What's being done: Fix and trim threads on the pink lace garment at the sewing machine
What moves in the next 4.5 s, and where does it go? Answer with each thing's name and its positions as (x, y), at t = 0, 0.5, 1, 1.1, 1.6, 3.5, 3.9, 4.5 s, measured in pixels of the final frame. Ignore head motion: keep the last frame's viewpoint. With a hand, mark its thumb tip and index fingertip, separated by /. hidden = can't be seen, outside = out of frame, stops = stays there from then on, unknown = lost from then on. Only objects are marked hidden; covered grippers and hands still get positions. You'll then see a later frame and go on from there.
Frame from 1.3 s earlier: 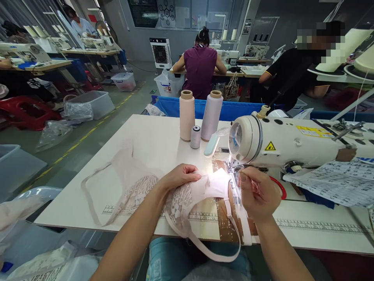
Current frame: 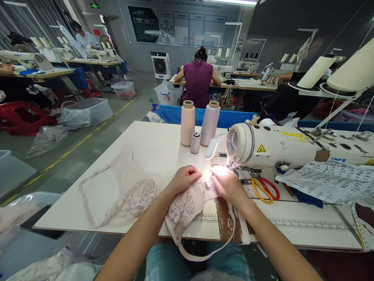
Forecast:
red and yellow scissors: (261, 187) (262, 188) (224, 196) (222, 194) (219, 192) (267, 202) stops
wooden-handled awl: hidden hidden hidden hidden hidden hidden (306, 208) (212, 175)
left hand: (202, 174)/(199, 178) (202, 173)/(200, 177) (202, 172)/(199, 177) (202, 172)/(199, 177) (201, 172)/(198, 176) (168, 160)/(169, 150) (193, 177)/(194, 176) (210, 181)/(200, 185)
right hand: (216, 176)/(211, 172) (265, 190)/(267, 190) (226, 198)/(237, 201) (222, 195)/(234, 198) (220, 192)/(232, 196) (284, 189)/(284, 183) (303, 213)/(300, 212) (210, 179)/(204, 179)

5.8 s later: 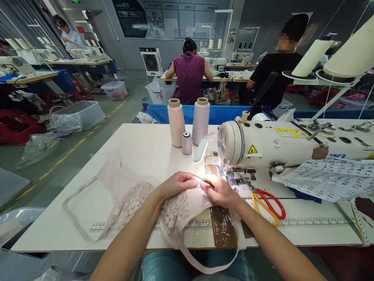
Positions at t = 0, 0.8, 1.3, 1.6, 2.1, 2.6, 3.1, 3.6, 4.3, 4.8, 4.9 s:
wooden-handled awl: (207, 182) (212, 185) (211, 192) (212, 192) (212, 192) (213, 193) (221, 200) stops
right hand: (204, 183)/(211, 191) (216, 190)/(210, 185) (216, 197)/(207, 190) (216, 196)/(207, 188) (216, 196)/(207, 188) (215, 196)/(208, 189) (220, 202)/(210, 195) stops

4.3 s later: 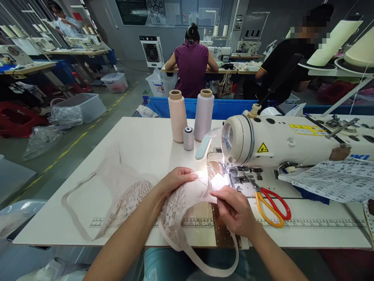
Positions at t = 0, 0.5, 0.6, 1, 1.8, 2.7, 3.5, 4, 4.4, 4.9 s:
wooden-handled awl: (223, 201) (223, 201) (223, 201) (216, 198) (225, 201) (225, 201) (224, 201) (226, 201) (225, 201) (213, 198)

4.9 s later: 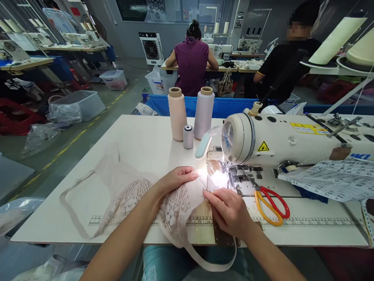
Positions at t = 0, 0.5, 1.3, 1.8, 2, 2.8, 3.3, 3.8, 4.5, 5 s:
wooden-handled awl: (213, 197) (218, 195) (216, 195) (218, 199) (218, 199) (217, 198) (217, 198) (213, 190) (208, 181) (212, 177)
left hand: (199, 175)/(197, 180) (199, 173)/(193, 179) (200, 176)/(197, 181) (200, 178)/(196, 181) (199, 174)/(197, 180) (200, 179)/(197, 182) (199, 179)/(196, 181) (200, 189)/(193, 188) (198, 192)/(193, 187) (198, 185)/(192, 186)

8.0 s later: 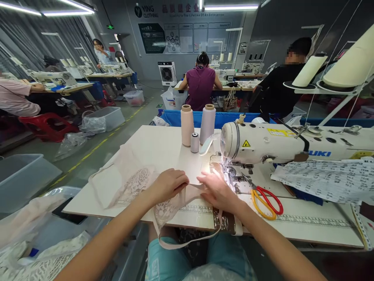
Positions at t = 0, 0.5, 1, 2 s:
pink lace bra: (158, 195) (164, 177) (161, 181) (158, 184)
left hand: (186, 183)/(185, 184) (161, 181)/(171, 178) (164, 206)/(171, 198) (162, 185)/(169, 180)
right hand: (205, 192)/(200, 185) (212, 186)/(204, 183) (212, 202)/(207, 199) (205, 169)/(204, 171)

